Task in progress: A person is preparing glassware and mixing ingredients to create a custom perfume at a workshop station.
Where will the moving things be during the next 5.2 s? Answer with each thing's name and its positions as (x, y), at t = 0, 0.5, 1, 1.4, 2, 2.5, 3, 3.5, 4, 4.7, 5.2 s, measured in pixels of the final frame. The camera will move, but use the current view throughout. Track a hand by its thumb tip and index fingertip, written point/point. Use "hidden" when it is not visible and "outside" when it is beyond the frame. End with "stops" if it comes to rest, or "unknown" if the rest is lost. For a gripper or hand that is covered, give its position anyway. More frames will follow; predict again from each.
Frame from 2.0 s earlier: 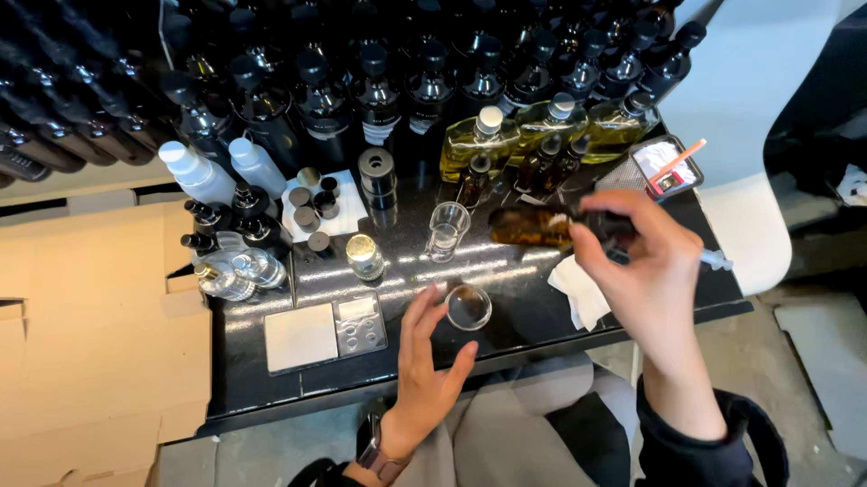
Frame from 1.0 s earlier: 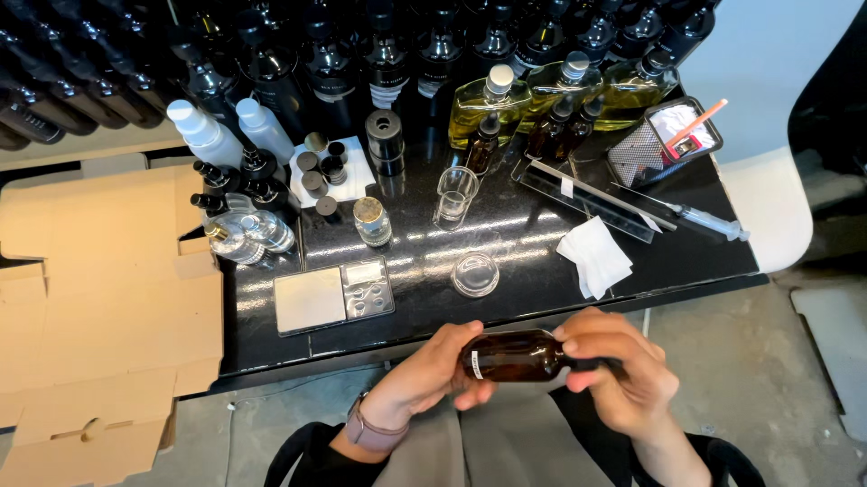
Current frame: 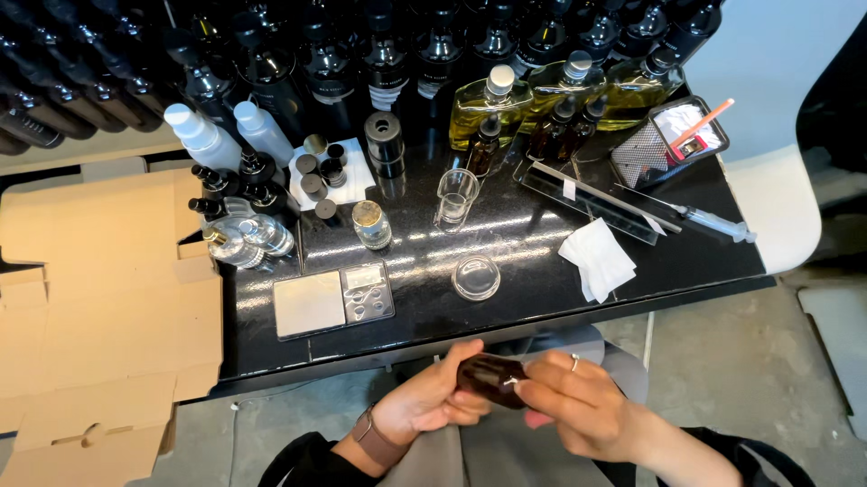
amber glass bottle: (492, 379) (498, 315) (500, 304) (501, 303) (522, 332) (509, 301) (483, 283) (441, 276) (445, 278) (448, 284) (477, 291)
black dropper cap with glass pipette: (568, 318) (561, 302) (563, 282) (563, 280) (601, 316) (567, 278) (558, 255) (557, 245) (550, 242) (572, 237) (532, 265)
left hand: (485, 343)/(487, 383) (481, 329)/(483, 304) (471, 295)/(478, 335) (470, 291)/(476, 333) (496, 310)/(516, 367) (479, 297)/(483, 325) (461, 293)/(463, 288) (419, 294)/(425, 281) (429, 298)/(428, 282) (431, 303)/(431, 285) (464, 308)/(458, 283)
right hand: (525, 408)/(524, 387) (572, 302)/(560, 291) (577, 281)/(568, 268) (579, 278)/(568, 269) (613, 305)/(619, 307) (581, 275)/(575, 270) (574, 252)/(563, 244) (575, 243)/(566, 236) (565, 240)/(557, 233) (592, 233)/(581, 227) (547, 262)/(540, 247)

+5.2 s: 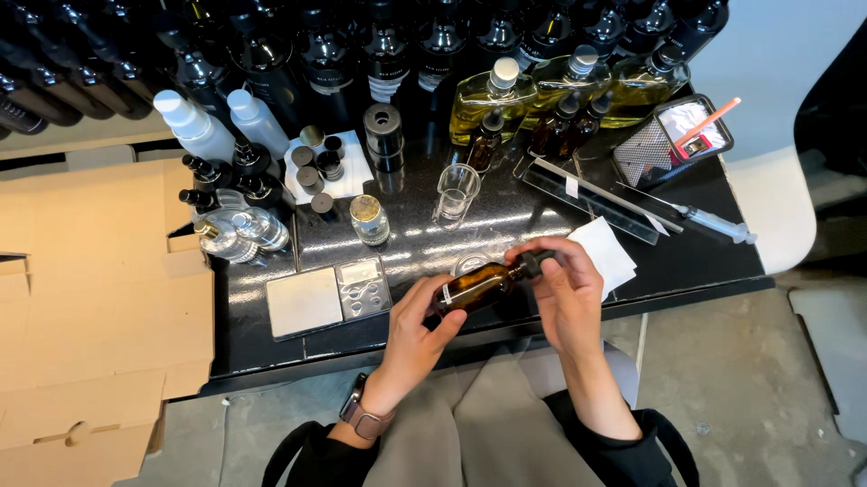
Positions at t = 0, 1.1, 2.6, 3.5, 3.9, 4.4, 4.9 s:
amber glass bottle: (475, 288) (505, 279) (512, 148) stops
black dropper cap with glass pipette: (532, 262) (561, 249) (524, 120) stops
amber glass bottle: (584, 129) (584, 129) (592, 132) (497, 355) (478, 405) (527, 318) (516, 318)
black dropper cap with glass pipette: (601, 103) (601, 103) (605, 112) (552, 373) (574, 346) (600, 313) (592, 306)
left hand: (462, 305)/(456, 280) (499, 311)/(494, 257) (468, 191)/(465, 136) (468, 321)/(502, 341) (492, 383)/(471, 407) (497, 340)/(505, 297) (485, 335)/(491, 302)
right hand: (547, 260)/(541, 245) (547, 254)/(550, 228) (593, 125)/(604, 109) (543, 381)/(546, 362) (508, 422)/(508, 430) (585, 334)/(602, 302) (611, 315)/(595, 280)

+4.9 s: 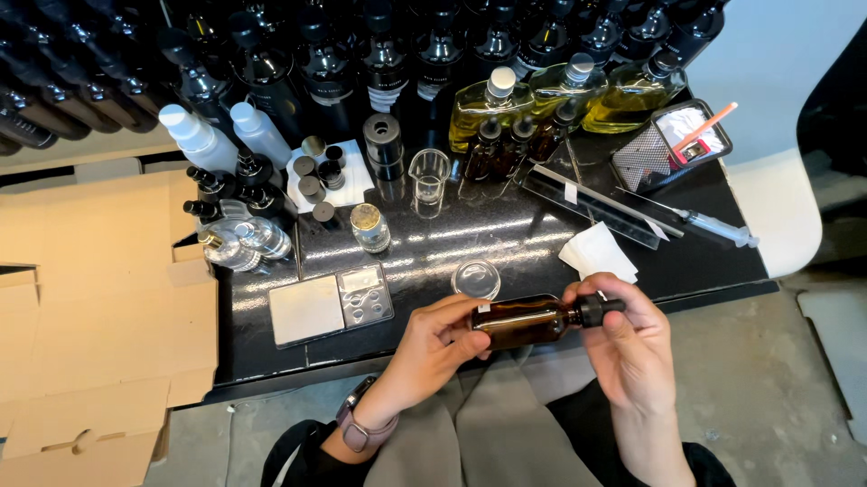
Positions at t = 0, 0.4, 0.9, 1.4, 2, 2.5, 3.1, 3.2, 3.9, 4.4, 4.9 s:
amber glass bottle: (519, 322) (513, 323) (508, 316) (493, 295) (453, 286) (455, 291) (456, 291) (456, 291) (467, 301) (468, 305) (482, 318)
black dropper cap with glass pipette: (595, 310) (618, 320) (582, 311) (571, 283) (560, 264) (557, 265) (592, 256) (582, 256) (526, 295) (525, 297) (535, 310)
left hand: (487, 339)/(494, 306) (468, 328)/(488, 333) (477, 325)/(478, 326) (464, 304)/(468, 289) (421, 298)/(431, 279) (421, 304)/(433, 282) (423, 305)/(434, 283) (425, 306)/(436, 283) (440, 312)/(447, 287) (437, 312)/(445, 289) (468, 341)/(462, 299)
right hand: (613, 319)/(597, 284) (636, 335)/(633, 306) (595, 314)/(593, 303) (587, 282)/(577, 272) (577, 260)/(568, 253) (575, 260)/(564, 255) (615, 253)/(603, 244) (604, 254)/(591, 246) (527, 287)/(534, 292) (551, 293)/(525, 295) (528, 299)/(518, 300)

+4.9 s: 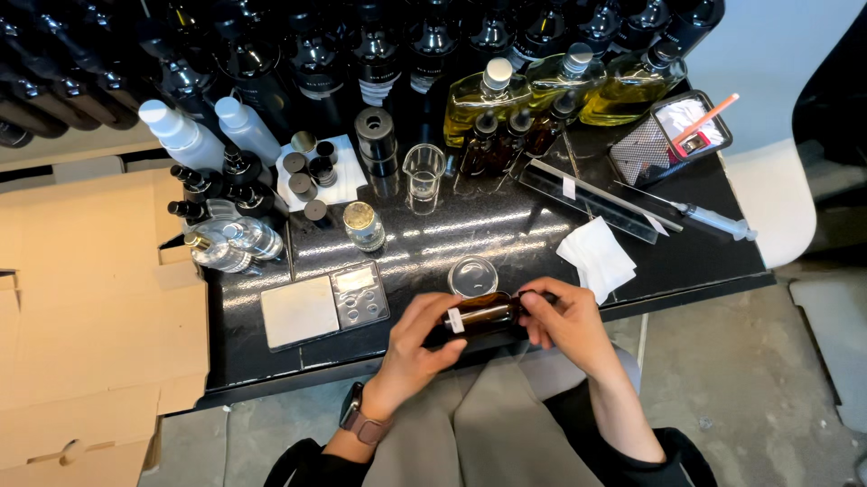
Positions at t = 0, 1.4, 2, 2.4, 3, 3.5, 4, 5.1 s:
amber glass bottle: (478, 314) (581, 127) stops
black dropper cap with glass pipette: (531, 306) hidden hidden (600, 99) stops
left hand: (464, 340)/(457, 297) (493, 331)/(471, 276) (492, 331)/(472, 277) (493, 329)/(474, 278) (491, 328)/(474, 276) (491, 327)/(474, 277) (491, 326)/(475, 278) (594, 318)/(590, 291)
right hand: (525, 296)/(515, 296) (561, 120)/(576, 75) (561, 103)/(574, 66) (674, 116)/(673, 111) (698, 122)/(694, 120) (694, 122)/(686, 138) (683, 106)/(681, 105) (595, 314)/(596, 288)

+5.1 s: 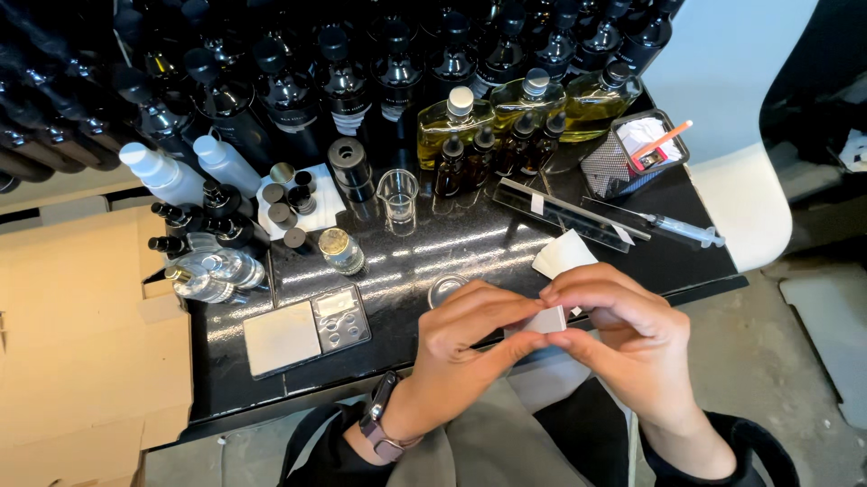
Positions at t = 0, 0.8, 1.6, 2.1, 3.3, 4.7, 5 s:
round clear glass dish: (448, 291) (448, 291) (448, 291) (456, 300) (458, 300) (474, 356) (482, 363)
white paper test strip: (550, 319) (690, 332) (615, 263) (481, 291) (469, 308) (483, 358) (497, 351)
small bunch of white paper strips: (528, 325) (661, 126) hidden hidden hidden hidden hidden
left hand: (546, 335)/(542, 310) (663, 127)/(672, 134) (529, 221)/(523, 168) (474, 325)/(430, 264) (472, 326)/(435, 275) (504, 384)/(457, 356) (514, 390)/(464, 348)
right hand: (550, 331)/(550, 306) (767, 334)/(768, 342) (615, 291)/(615, 252) (500, 302)/(480, 275) (486, 320)/(473, 313) (502, 377)/(476, 354) (520, 363)/(492, 345)

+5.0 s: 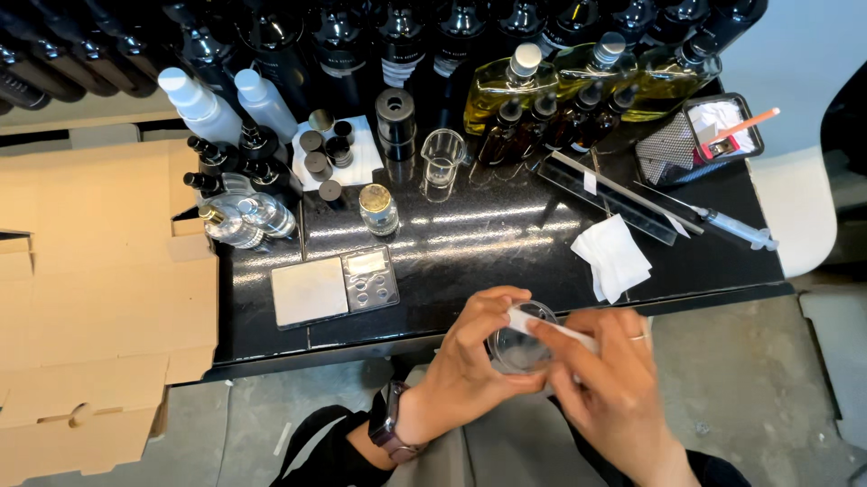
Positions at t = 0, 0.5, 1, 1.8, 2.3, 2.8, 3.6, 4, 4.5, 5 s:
white paper test strip: (539, 327) (542, 344) (536, 331) (542, 342) (547, 361) (544, 356) (525, 360) (541, 325) (534, 322) (533, 340)
left hand: (549, 369)/(508, 321) (538, 397)/(501, 314) (538, 370)/(496, 329) (543, 369)/(496, 321) (538, 391)/(494, 311) (537, 390)/(493, 307) (535, 372)/(490, 316) (540, 374)/(493, 316) (536, 364)/(491, 321) (534, 368)/(487, 320)
right hand: (562, 343)/(535, 321) (573, 355)/(543, 340) (565, 349)/(542, 333) (565, 363)/(549, 352) (588, 364)/(560, 369) (583, 362)/(553, 365) (556, 372)/(530, 364) (569, 345)/(547, 332) (559, 344)/(539, 332) (568, 357)/(549, 340)

